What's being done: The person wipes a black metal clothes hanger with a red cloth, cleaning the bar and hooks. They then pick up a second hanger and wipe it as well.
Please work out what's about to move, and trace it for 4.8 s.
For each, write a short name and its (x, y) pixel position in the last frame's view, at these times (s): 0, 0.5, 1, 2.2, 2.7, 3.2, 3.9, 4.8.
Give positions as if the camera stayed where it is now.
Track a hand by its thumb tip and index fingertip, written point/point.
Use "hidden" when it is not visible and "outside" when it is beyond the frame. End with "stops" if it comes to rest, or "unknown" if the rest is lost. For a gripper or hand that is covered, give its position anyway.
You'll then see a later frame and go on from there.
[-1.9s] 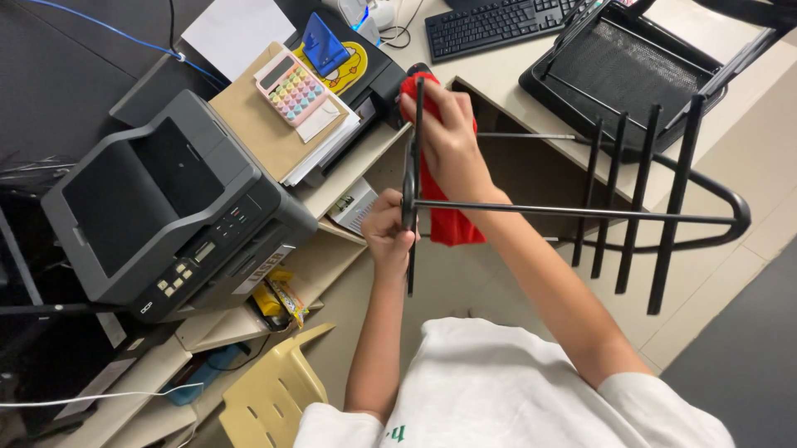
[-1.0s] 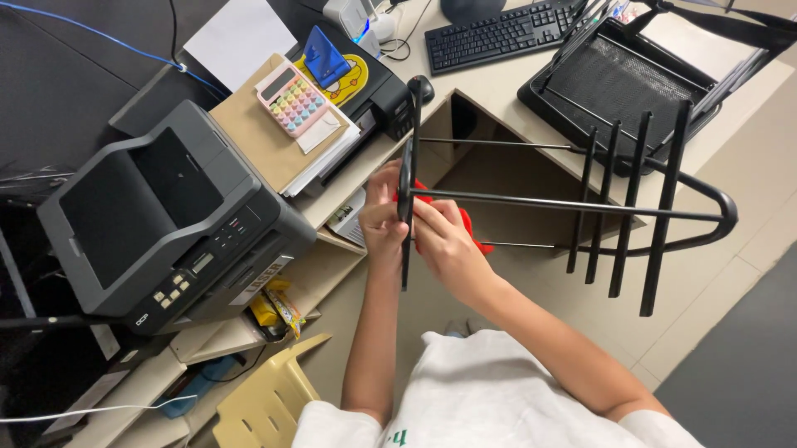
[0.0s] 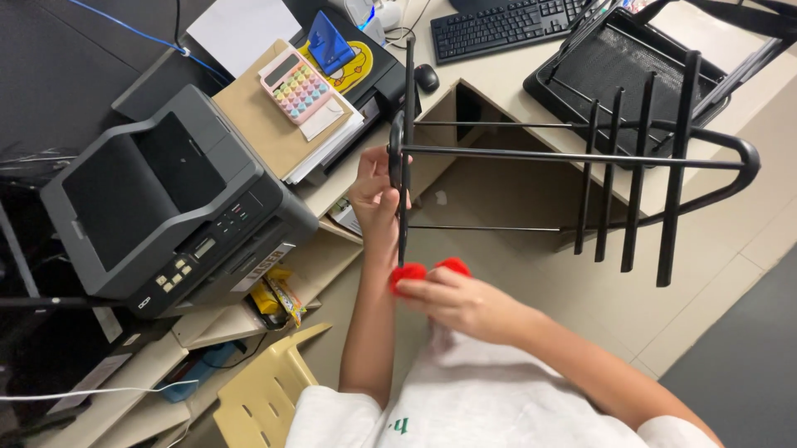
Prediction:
black metal rack frame: (554, 156) (575, 217) (556, 196) (534, 147) (570, 206) (573, 193) (573, 188) (567, 215)
red cloth: (421, 275) (451, 213) (437, 231) (433, 277) (455, 212) (457, 246) (445, 238) (442, 256)
left hand: (395, 199)/(409, 199) (391, 228)/(410, 218) (408, 234)/(411, 228) (374, 204)/(390, 194) (388, 232)/(399, 222) (386, 224)/(402, 216) (394, 225)/(406, 208) (396, 235)/(411, 222)
right hand: (444, 309)/(414, 289) (435, 137)/(424, 103) (417, 155)/(401, 128) (439, 276)/(415, 257) (425, 139)/(419, 109) (422, 158)/(412, 135) (428, 162)/(419, 137) (442, 226)/(418, 204)

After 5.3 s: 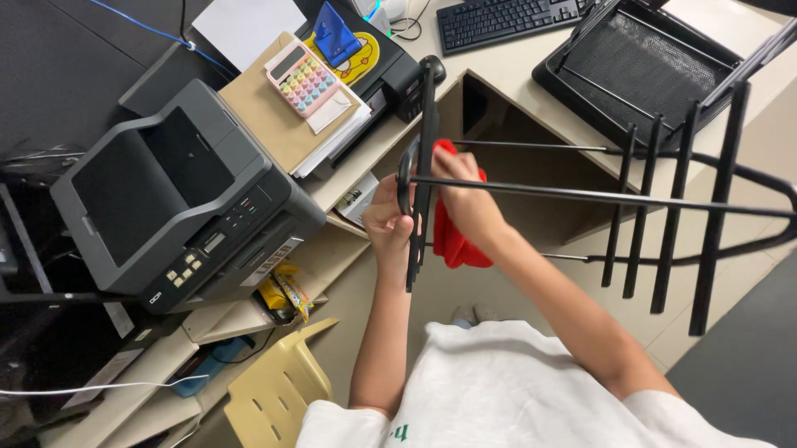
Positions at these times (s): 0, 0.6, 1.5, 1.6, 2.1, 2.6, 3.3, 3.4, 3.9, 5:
black metal rack frame: (585, 195) (552, 97) (588, 193) (596, 192) (590, 221) (588, 220) (597, 243) (598, 243) (600, 244) (590, 220)
red cloth: (450, 231) (437, 273) (447, 222) (454, 209) (451, 216) (454, 193) (477, 186) (470, 190) (469, 190) (424, 212)
left hand: (408, 221)/(420, 199) (364, 196)/(389, 192) (391, 228)/(406, 203) (396, 227)/(412, 208) (406, 232)/(422, 218) (406, 234)/(422, 219) (413, 236)/(428, 235) (415, 236)/(429, 235) (412, 234)/(431, 226) (368, 198)/(398, 145)
right hand: (444, 191)/(426, 164) (446, 300)/(416, 276) (426, 162)/(416, 144) (435, 132)/(427, 114) (441, 150)/(440, 135) (444, 144)/(437, 102) (469, 92)/(483, 64) (466, 108)/(489, 86) (467, 117)/(486, 97) (405, 187)/(407, 168)

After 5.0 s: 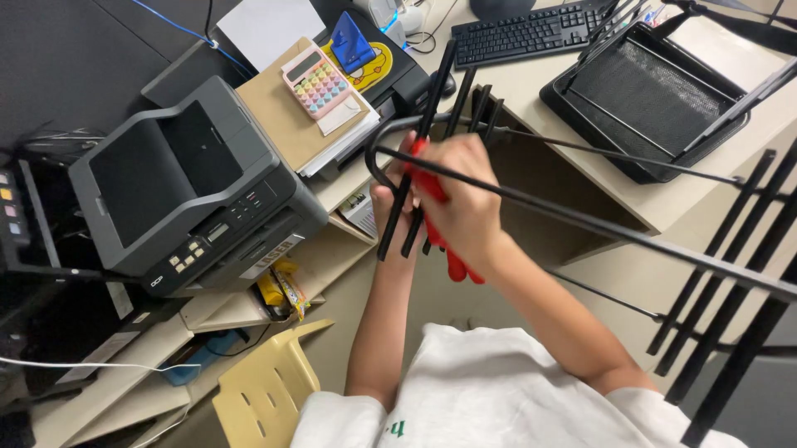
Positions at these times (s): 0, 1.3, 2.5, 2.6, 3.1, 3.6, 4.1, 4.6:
black metal rack frame: (592, 225) (582, 122) (583, 128) (581, 125) (572, 90) (573, 102) (580, 164) (564, 183)
red cloth: (433, 205) (388, 240) (427, 239) (421, 247) (427, 243) (432, 248) (441, 226) (422, 256)
left hand: (378, 192)/(410, 144) (356, 174)/(393, 185) (365, 184)/(399, 197) (356, 185)/(394, 198) (345, 180)/(386, 196) (351, 187)/(391, 198) (352, 202)/(389, 211) (342, 206)/(381, 207)
right hand: (417, 181)/(420, 161) (386, 254)/(378, 234) (420, 248)/(418, 222) (417, 260)/(409, 233) (419, 232)/(410, 212) (417, 228)/(419, 206) (422, 181)/(421, 157) (415, 255)/(401, 238)

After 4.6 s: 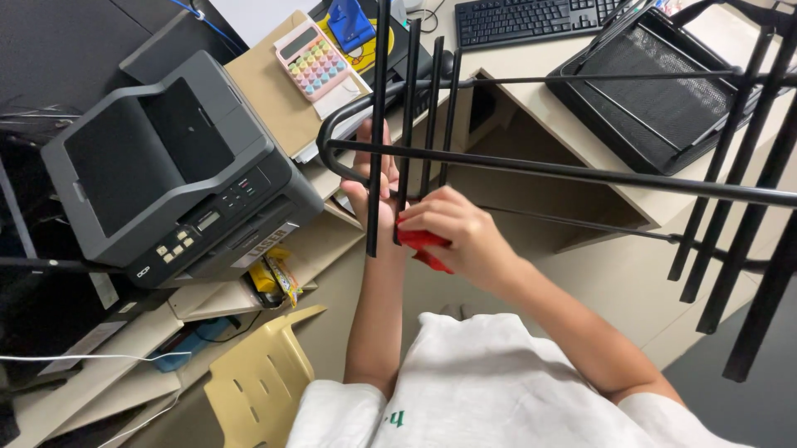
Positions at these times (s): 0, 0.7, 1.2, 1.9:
black metal rack frame: (573, 173) (581, 195) (582, 253) (579, 254)
red cloth: (425, 245) (438, 223) (465, 190) (469, 177)
left hand: (342, 191)/(383, 193) (365, 217)/(392, 218) (365, 226)/(394, 228) (383, 233)/(402, 232)
right hand: (417, 243)/(404, 226) (430, 181)/(427, 162) (451, 109)/(456, 88) (458, 98)/(467, 71)

